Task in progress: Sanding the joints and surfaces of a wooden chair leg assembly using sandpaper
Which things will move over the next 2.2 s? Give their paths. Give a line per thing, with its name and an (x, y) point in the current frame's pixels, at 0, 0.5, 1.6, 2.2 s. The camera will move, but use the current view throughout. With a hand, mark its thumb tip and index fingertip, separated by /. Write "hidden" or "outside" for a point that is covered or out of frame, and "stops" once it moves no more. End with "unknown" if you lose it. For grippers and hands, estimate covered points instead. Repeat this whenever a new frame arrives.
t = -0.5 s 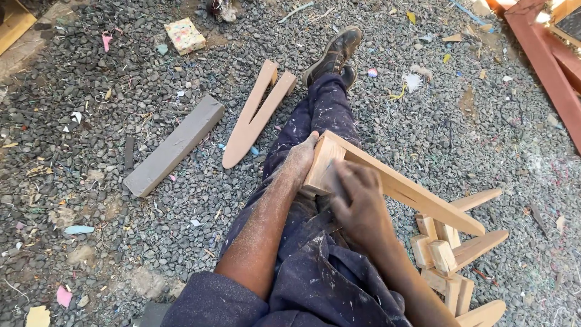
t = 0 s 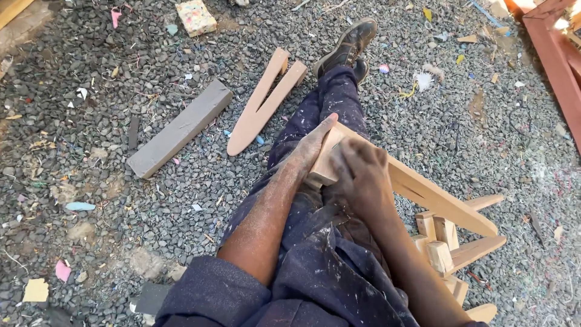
small piece of sandpaper: (336, 161) (325, 162) (341, 154) (325, 173)
left hand: (330, 119)/(336, 137) (327, 114)/(333, 138) (342, 114)/(332, 136) (326, 114)/(338, 136)
right hand: (332, 164)/(341, 141) (327, 175)/(328, 157) (334, 162)/(343, 135) (319, 189)/(325, 157)

